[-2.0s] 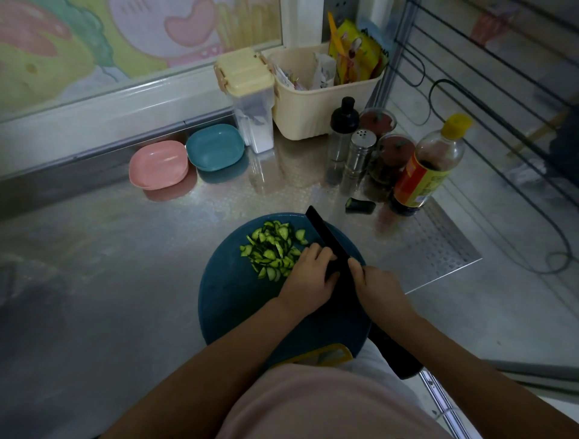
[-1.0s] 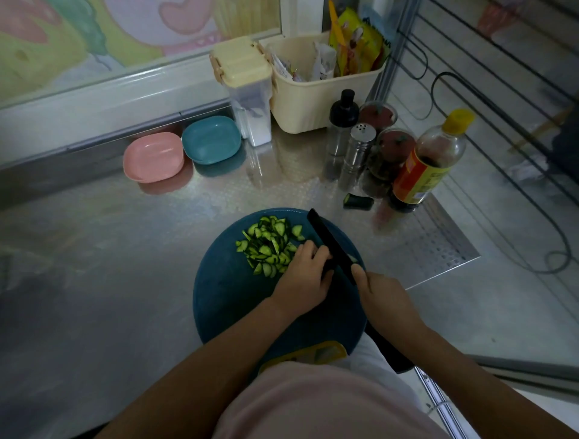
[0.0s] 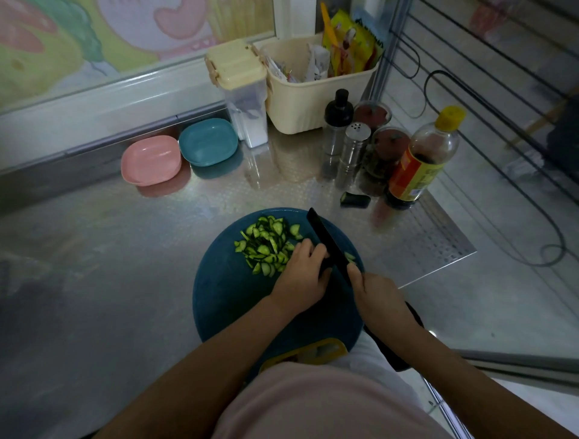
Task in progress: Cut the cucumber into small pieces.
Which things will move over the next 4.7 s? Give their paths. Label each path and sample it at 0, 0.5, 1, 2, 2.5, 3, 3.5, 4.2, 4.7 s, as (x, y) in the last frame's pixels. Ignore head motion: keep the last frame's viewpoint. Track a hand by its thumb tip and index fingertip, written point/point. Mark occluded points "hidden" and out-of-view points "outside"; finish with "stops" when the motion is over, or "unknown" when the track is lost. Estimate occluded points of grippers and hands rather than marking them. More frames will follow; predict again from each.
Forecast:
right hand: (343, 313)/(352, 287) (350, 268)/(367, 293) (340, 266)/(355, 298) (342, 258)/(355, 297) (349, 267)/(365, 298) (335, 264)/(345, 288) (342, 269)/(361, 295) (341, 318)/(348, 277) (339, 281)/(358, 294)

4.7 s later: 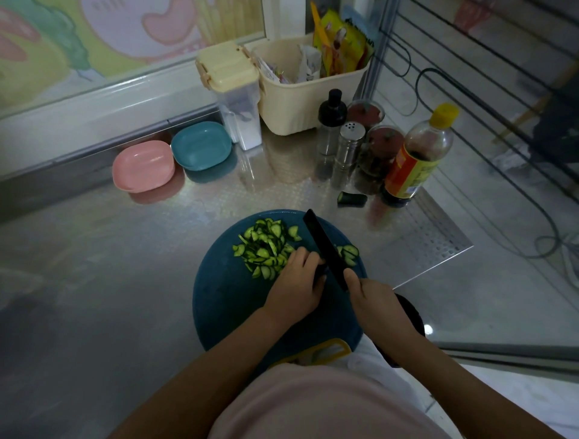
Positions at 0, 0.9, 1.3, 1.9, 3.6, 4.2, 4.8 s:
left hand: (323, 274)/(319, 266) (318, 267)/(317, 267) (318, 268)/(318, 267) (320, 267)/(317, 268) (316, 264)/(313, 270) stops
right hand: (341, 282)/(359, 294) (355, 275)/(358, 298) (338, 336)/(341, 283) (350, 277)/(356, 299) (337, 275)/(340, 293) (344, 273)/(339, 298) (325, 282)/(332, 287)

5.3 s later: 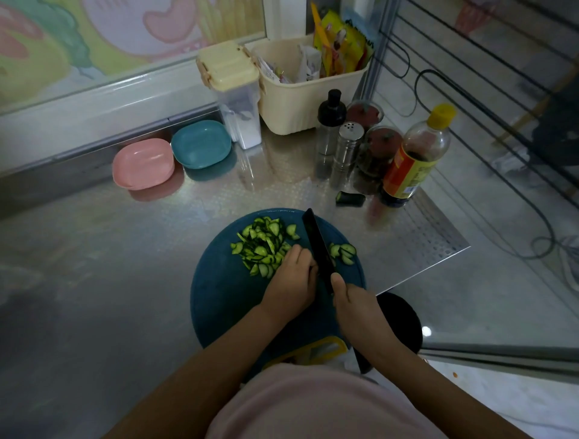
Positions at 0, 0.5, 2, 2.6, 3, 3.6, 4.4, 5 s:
black kitchen knife: (325, 261) (320, 259) (316, 262) (321, 265) (317, 263) (319, 265) (319, 267) (327, 238)
left hand: (310, 262)/(311, 269) (313, 264)/(311, 270) (308, 275)/(308, 272) (309, 273)/(306, 272) (308, 274)/(306, 273) (303, 272)/(304, 273) (306, 272)/(306, 274) (313, 284)/(312, 270)
right hand: (336, 267)/(334, 298) (329, 268)/(326, 288) (320, 280)/(325, 305) (328, 280)/(331, 310) (321, 279)/(325, 308) (326, 281)/(327, 310) (324, 281)/(319, 313) (336, 248)/(340, 284)

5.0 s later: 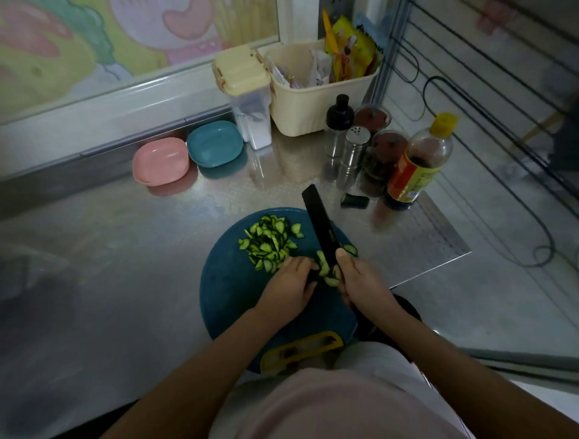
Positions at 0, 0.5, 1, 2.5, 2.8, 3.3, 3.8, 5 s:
black kitchen knife: (327, 238) (340, 227) (333, 244) (344, 231) (357, 217) (366, 211) (354, 217) (355, 229)
long dark green cucumber piece: (310, 278) (288, 315) (293, 316) stops
left hand: (314, 281)/(313, 268) (325, 298)/(328, 282) (336, 286)/(312, 229) (264, 261)/(254, 247) (317, 265)/(299, 245) (350, 274)/(355, 248) (330, 262)/(326, 243) (321, 276)/(312, 260)
right hand: (336, 248)/(338, 282) (353, 240)/(365, 265) (335, 254)/(342, 239) (367, 251)/(384, 249) (377, 240)/(393, 244) (383, 233)/(409, 244) (374, 239)/(389, 245) (373, 249)/(397, 259)

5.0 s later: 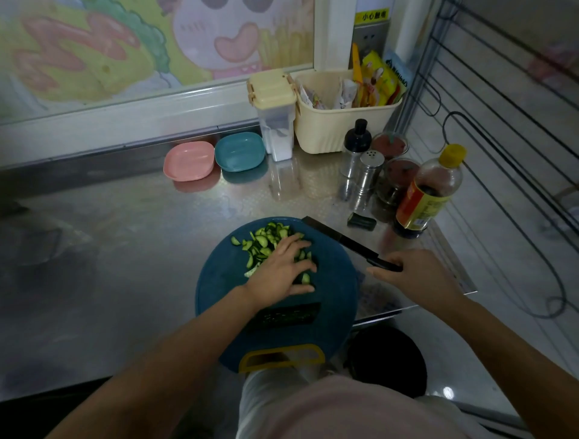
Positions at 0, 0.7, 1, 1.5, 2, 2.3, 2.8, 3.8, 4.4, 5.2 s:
black kitchen knife: (352, 244) (351, 243) (343, 244) (341, 245) (341, 246) (342, 247) (339, 264) (343, 258) (337, 256) (337, 256)
long dark green cucumber piece: (269, 318) (269, 318) (269, 318) (269, 318) (271, 320) (299, 304) (322, 266) (316, 258) stops
left hand: (314, 288)/(310, 271) (319, 258)/(314, 244) (299, 256)/(296, 249) (283, 256)/(286, 251) (300, 319)/(296, 288) (302, 308)/(299, 287) (319, 279)/(324, 256) (321, 269)/(323, 250) stops
right hand: (368, 268)/(389, 280) (346, 281)/(358, 283) (343, 281)/(352, 282) (344, 282)/(352, 283) (344, 282)/(352, 281) (341, 280)/(351, 282) (342, 286)/(345, 290) (352, 271)/(353, 299) (346, 272)/(348, 297) (347, 271)/(349, 298)

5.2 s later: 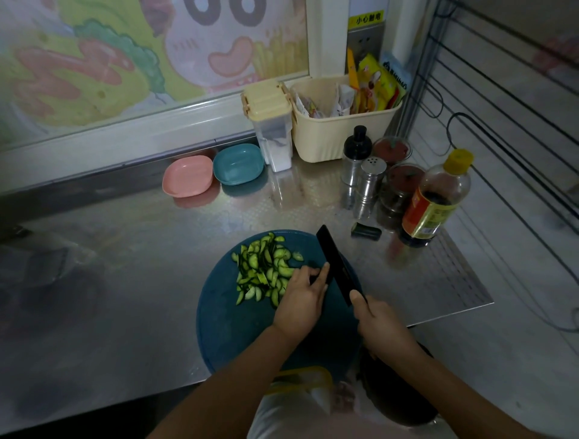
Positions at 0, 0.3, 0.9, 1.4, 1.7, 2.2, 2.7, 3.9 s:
left hand: (324, 284)/(325, 265) (323, 284)/(324, 265) (323, 284)/(323, 267) (324, 283)/(322, 267) (325, 282)/(323, 270) (324, 281)/(322, 270) (325, 282)/(323, 273) (323, 284)/(320, 277)
right hand: (352, 288)/(355, 317) (351, 289)/(356, 321) (341, 285)/(343, 305) (350, 292)/(351, 318) (347, 294)/(352, 319) (341, 286)/(344, 309) (347, 289)/(351, 317) (340, 288)/(344, 313)

